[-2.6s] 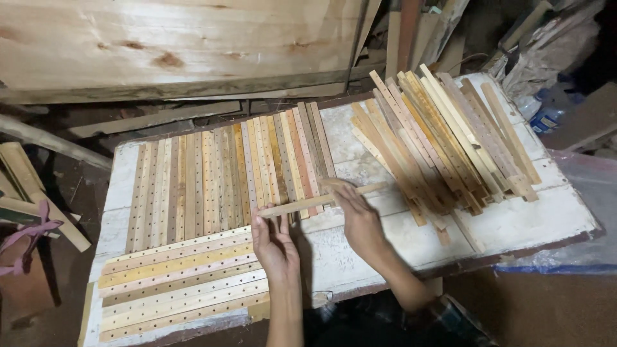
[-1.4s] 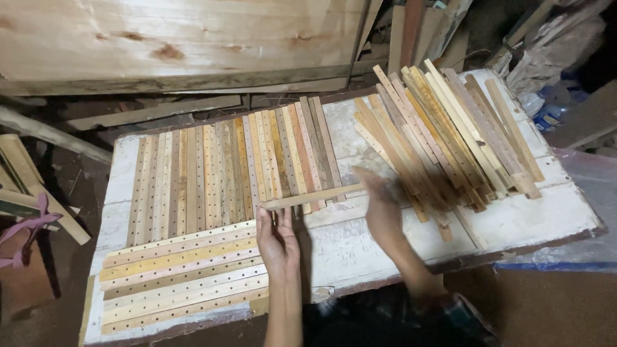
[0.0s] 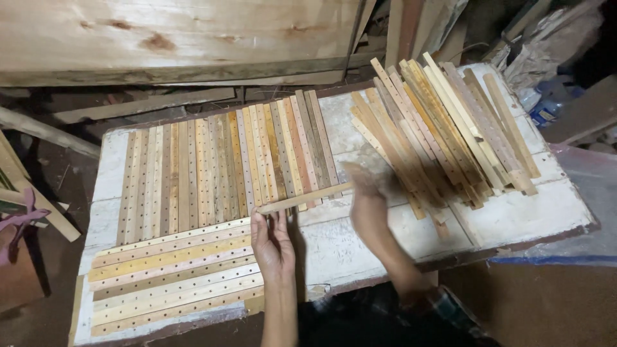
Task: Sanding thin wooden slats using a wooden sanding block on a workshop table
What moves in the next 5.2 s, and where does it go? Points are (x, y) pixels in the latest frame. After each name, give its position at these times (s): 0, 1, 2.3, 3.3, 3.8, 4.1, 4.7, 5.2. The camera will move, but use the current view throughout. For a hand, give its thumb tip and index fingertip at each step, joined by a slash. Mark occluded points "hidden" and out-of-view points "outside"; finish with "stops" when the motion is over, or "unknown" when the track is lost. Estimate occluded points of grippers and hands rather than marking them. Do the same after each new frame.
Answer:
wooden sanding block: (358, 174) (354, 180) (333, 181) (357, 180) (327, 182) (384, 176) (386, 183) (354, 184)
right hand: (355, 189)/(344, 170) (355, 199)/(346, 180) (339, 203)/(320, 179) (354, 196)/(341, 175) (332, 204)/(321, 185) (382, 188)/(377, 166) (358, 201)/(380, 166) (365, 205)/(351, 183)

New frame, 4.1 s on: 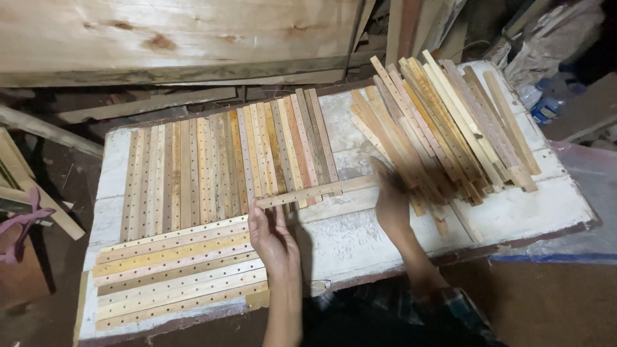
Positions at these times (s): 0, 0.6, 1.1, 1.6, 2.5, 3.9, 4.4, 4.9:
wooden sanding block: (383, 173) (385, 180) (353, 182) (372, 173) (280, 194) (369, 173) (376, 172) (276, 236)
tan wooden slat with holes: (319, 191) (319, 193) (324, 195) (325, 195) (325, 193) (326, 197) (299, 207) (178, 277)
left hand: (255, 213)/(255, 204) (253, 215)/(253, 202) (258, 216)/(259, 207) (263, 217)/(266, 208) (260, 217)/(262, 208) (264, 221)/(263, 213) (220, 233)/(215, 229) (77, 306)/(84, 297)
right hand: (381, 186)/(376, 164) (357, 198)/(378, 164) (364, 203)/(350, 181) (372, 194)/(364, 169) (293, 223)/(284, 200) (369, 190)/(350, 167) (384, 184)/(376, 184) (295, 239)/(281, 226)

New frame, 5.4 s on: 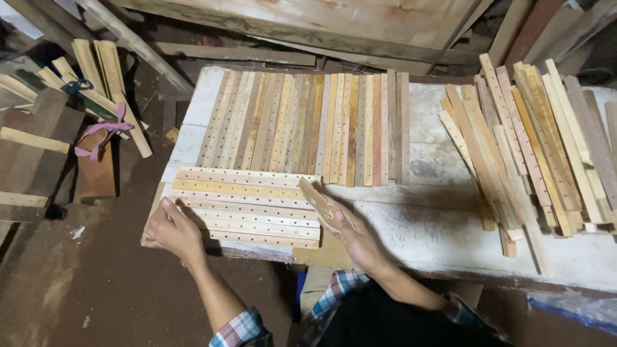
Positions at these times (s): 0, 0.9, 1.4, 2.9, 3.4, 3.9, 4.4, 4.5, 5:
wooden sanding block: (323, 205) (455, 215) (492, 227) (413, 162) (448, 163) (456, 164) (419, 161) (443, 163) (424, 159)
orange-brown wooden slat with holes: (474, 147) (474, 147) (466, 156) (404, 173) (400, 164) (403, 165) (402, 171) stops
left hand: (165, 202)/(168, 199) (394, 203)/(402, 194) (462, 200)/(461, 187) (347, 171)/(347, 164) (336, 158)/(342, 150) (333, 159)/(340, 156) (330, 166)/(337, 161) stops
right hand: (339, 213)/(329, 198) (467, 234)/(451, 233) (506, 242)/(493, 230) (422, 185)/(419, 161) (426, 172)/(434, 150) (439, 177)/(443, 161) (404, 177)/(408, 159) (427, 178)/(433, 163) (415, 182)/(419, 167)

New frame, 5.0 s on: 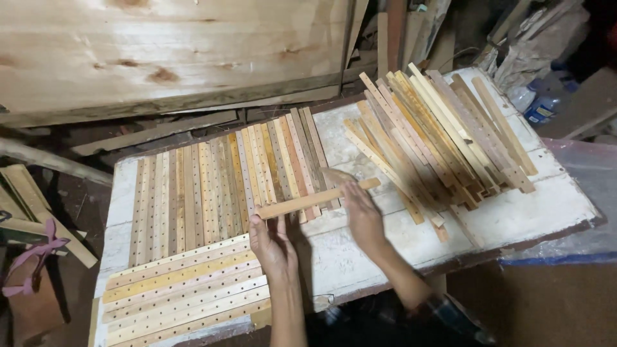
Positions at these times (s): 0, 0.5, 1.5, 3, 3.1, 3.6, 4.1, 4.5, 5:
wooden sanding block: (338, 178) (278, 191) (325, 182) (370, 174) (354, 180) (259, 196) (319, 184) (376, 179) (318, 188)
orange-brown wooden slat with holes: (318, 198) (318, 196) (318, 199) (323, 196) (320, 198) (320, 198) (326, 198) (328, 201) (331, 199)
left hand: (251, 217)/(257, 208) (254, 211)/(261, 207) (252, 216)/(258, 206) (256, 217)/(262, 212) (256, 217)/(260, 211) (262, 212)/(269, 210) (259, 215)/(256, 206) (260, 219)/(262, 212) (267, 218)/(267, 211)
right hand: (339, 202)/(337, 187) (323, 208)/(318, 191) (329, 204)/(323, 188) (366, 191)/(363, 177) (357, 195)/(353, 180) (283, 225)/(275, 205) (319, 203)/(312, 189) (361, 189)/(362, 179) (319, 211)/(315, 197)

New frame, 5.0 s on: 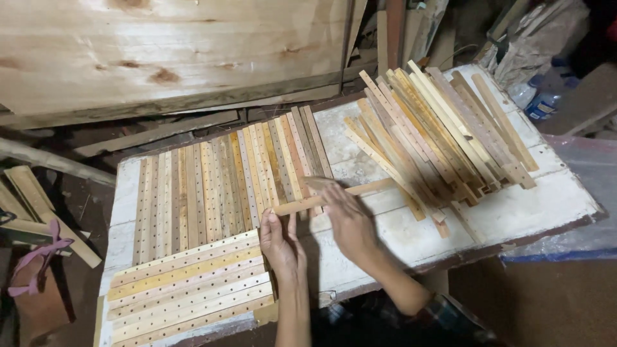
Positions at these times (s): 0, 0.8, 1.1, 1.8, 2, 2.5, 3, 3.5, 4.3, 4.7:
wooden sanding block: (320, 185) (368, 176) (324, 186) (317, 191) (375, 178) (377, 179) (319, 195) (268, 205) (370, 181) (296, 198)
orange-brown wooden slat with holes: (334, 197) (321, 202) (322, 201) (321, 206) (320, 206) (320, 206) (326, 208) (322, 206) stops
left hand: (270, 215)/(270, 209) (257, 220)/(259, 213) (256, 219)/(258, 213) (259, 228)/(251, 216) (260, 229)/(251, 218) (260, 233)/(257, 219) (266, 233)/(266, 221) (260, 229)/(261, 222) stops
right hand: (322, 208)/(317, 194) (362, 195)/(362, 183) (330, 212)/(324, 196) (329, 217)/(322, 200) (374, 197)/(371, 183) (371, 199)/(371, 184) (327, 216)/(318, 199) (310, 223)/(303, 206) (366, 199)/(365, 187) (312, 220)/(304, 202)

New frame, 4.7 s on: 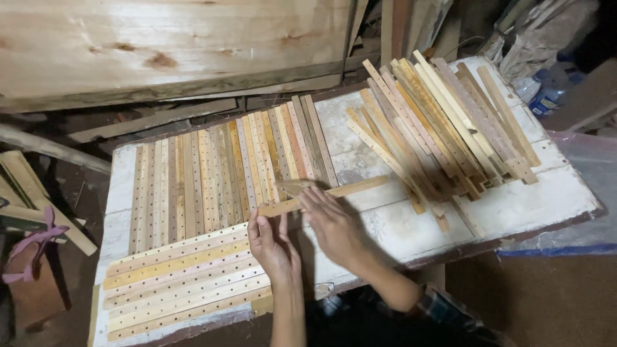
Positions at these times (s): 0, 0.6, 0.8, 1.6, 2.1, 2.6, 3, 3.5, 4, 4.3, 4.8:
wooden sanding block: (297, 189) (277, 193) (286, 188) (372, 171) (338, 180) (278, 194) (344, 179) (373, 171) (349, 196) (285, 246) (254, 257)
orange-brown wooden slat with holes: (323, 196) (324, 196) (324, 195) (329, 198) (330, 197) (330, 196) (329, 198) (322, 199) (260, 237) (196, 287) (189, 282)
left hand: (259, 218)/(256, 209) (261, 219)/(261, 210) (263, 218)/(261, 211) (273, 222)/(272, 214) (273, 222)/(272, 214) (274, 220)/(272, 212) (272, 222)/(270, 213) (261, 223)/(261, 217) (174, 259)/(169, 259) (101, 316)/(95, 314) (110, 308)/(103, 307)
right hand: (313, 211)/(305, 193) (292, 217)/(285, 199) (302, 215)/(294, 197) (369, 190)/(366, 177) (354, 196)/(325, 178) (300, 223)/(292, 203) (348, 197)/(335, 177) (383, 182)/(365, 170) (370, 203)/(355, 199) (315, 244)/(297, 239) (283, 254)/(266, 247)

